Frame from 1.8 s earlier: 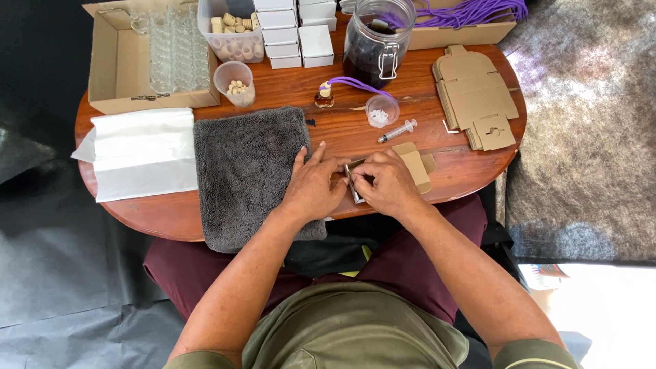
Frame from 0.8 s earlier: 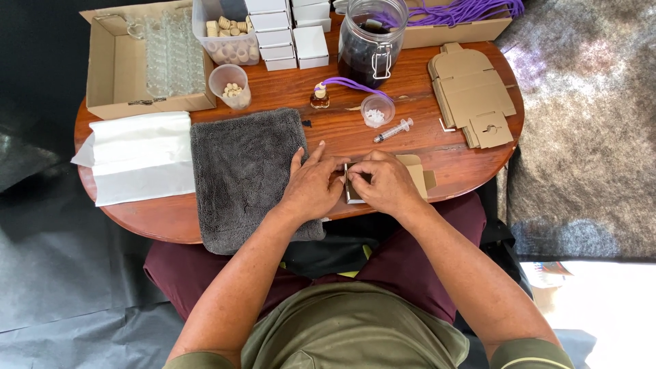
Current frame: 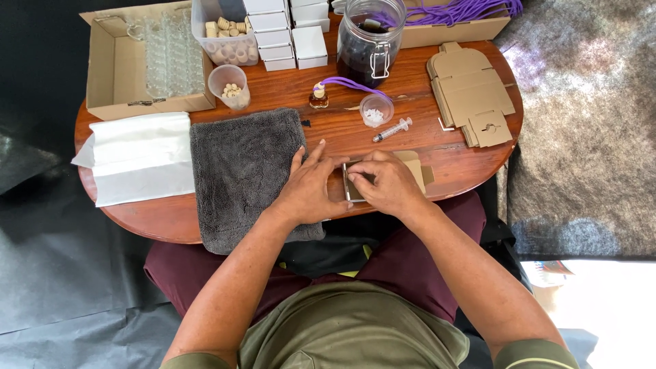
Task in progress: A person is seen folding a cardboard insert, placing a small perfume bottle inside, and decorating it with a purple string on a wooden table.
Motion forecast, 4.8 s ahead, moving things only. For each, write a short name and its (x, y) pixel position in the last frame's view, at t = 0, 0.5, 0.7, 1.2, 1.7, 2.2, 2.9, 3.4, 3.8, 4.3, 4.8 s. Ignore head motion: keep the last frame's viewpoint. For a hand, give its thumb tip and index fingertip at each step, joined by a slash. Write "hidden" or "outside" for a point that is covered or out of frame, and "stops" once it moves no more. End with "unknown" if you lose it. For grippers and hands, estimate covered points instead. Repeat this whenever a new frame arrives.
small white and brown cardboard box: (383, 176) (378, 166) (377, 165) (375, 163) (377, 165) (375, 166) (373, 166) stops
left hand: (348, 208)/(344, 165) (343, 202)/(352, 166) (344, 199)/(351, 166) (341, 197)/(354, 170) (340, 190)/(358, 175) (344, 195)/(359, 172) (350, 198)/(358, 166) (348, 198)/(358, 164) (347, 198)/(358, 164) (346, 195)/(355, 159) (349, 196)/(353, 161)
right hand: (353, 179)/(350, 173) (358, 193)/(351, 187) (355, 190)/(348, 185) (353, 192)/(346, 187) (353, 191)/(349, 187) (362, 191)/(358, 193) (360, 191)/(360, 197) (354, 191)/(351, 194) (357, 189)/(351, 189) (355, 184)/(351, 182) (355, 183)/(352, 182)

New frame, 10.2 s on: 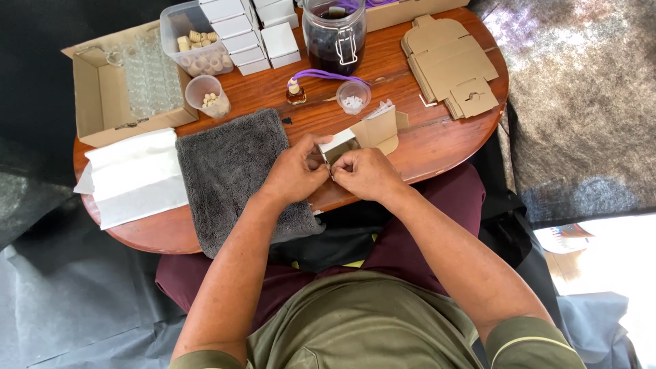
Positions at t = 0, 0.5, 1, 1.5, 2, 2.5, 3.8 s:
small white and brown cardboard box: (350, 144) (346, 142) (345, 141) (338, 141) (331, 152) (305, 147) (303, 152)
left hand: (324, 170)/(329, 141) (322, 167)/(325, 134) (318, 163)/(325, 136) (324, 162)/(316, 145) (299, 165)/(304, 137) (298, 159)/(289, 151) (284, 138)/(249, 101)
right hand: (333, 172)/(333, 174) (330, 170)/(332, 173) (331, 169)/(331, 173) (332, 173)/(330, 166) (372, 135)/(371, 109) (296, 97)/(285, 88) (299, 81)/(300, 85)

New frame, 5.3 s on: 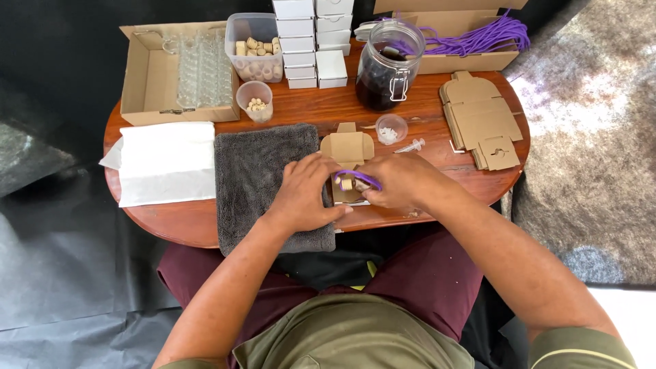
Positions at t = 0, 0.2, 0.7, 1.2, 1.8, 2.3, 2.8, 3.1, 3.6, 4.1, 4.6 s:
left hand: (346, 211)/(341, 170) (345, 209)/(343, 179) (344, 192)/(343, 181) (341, 181)/(342, 177) (341, 187)/(343, 182) (346, 189)/(346, 180) (355, 219)/(344, 181) (352, 214)/(344, 185) (355, 208)/(340, 178) (355, 208)/(333, 152) (358, 214)/(334, 163)
right hand: (366, 196)/(363, 184) (363, 194)/(359, 186) (373, 188)/(363, 174) (375, 182)/(368, 165) (362, 184)/(346, 181) (356, 179)/(359, 181) (366, 151)/(360, 143) (350, 142)/(345, 117) (358, 168)/(351, 162) (369, 180)/(368, 154) (379, 162)/(373, 162)

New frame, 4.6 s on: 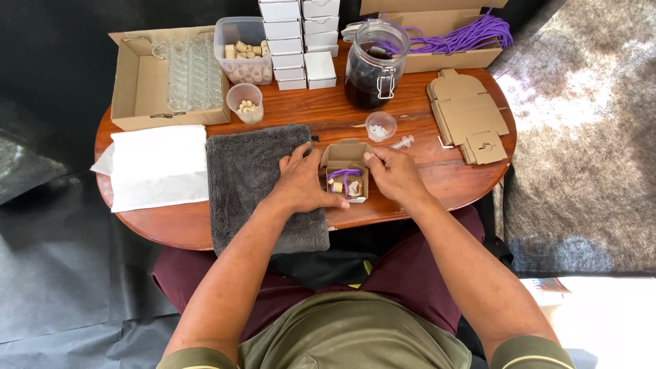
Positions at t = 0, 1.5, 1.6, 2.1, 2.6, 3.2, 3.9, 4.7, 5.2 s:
left hand: (349, 211)/(324, 162) (345, 201)/(333, 155) (345, 201)/(332, 152) (349, 200)/(332, 152) (334, 177)/(333, 161) (332, 200)/(331, 159) (334, 184)/(335, 166) (333, 173)/(331, 164) (339, 202)/(335, 163)
right hand: (368, 160)/(363, 160) (368, 183)/(365, 160) (368, 182)/(365, 159) (365, 179)/(362, 157) (366, 183)/(360, 159) (367, 181)/(363, 159) (363, 178)/(363, 160) (360, 174)/(364, 158) (366, 189)/(365, 163)

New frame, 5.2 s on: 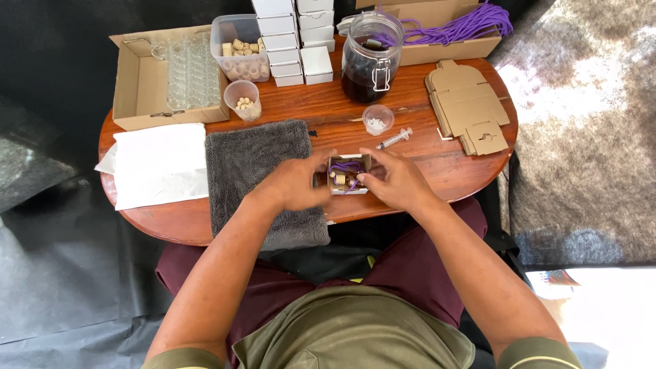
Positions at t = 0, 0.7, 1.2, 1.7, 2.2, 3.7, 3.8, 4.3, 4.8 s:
left hand: (335, 193)/(331, 154) (338, 198)/(335, 162) (338, 197)/(334, 161) (336, 197)/(334, 162) (334, 197)/(333, 162) (338, 192)/(329, 182) (339, 193)/(330, 179) (341, 193)/(333, 175) (341, 187)/(338, 168)
right hand: (363, 179)/(361, 153) (368, 184)/(361, 175) (344, 190)/(352, 189) (344, 190)/(348, 189) (342, 182)/(349, 181) (355, 194)/(352, 185) (356, 192)/(354, 184) (360, 186)/(356, 182) (359, 186)/(357, 182)

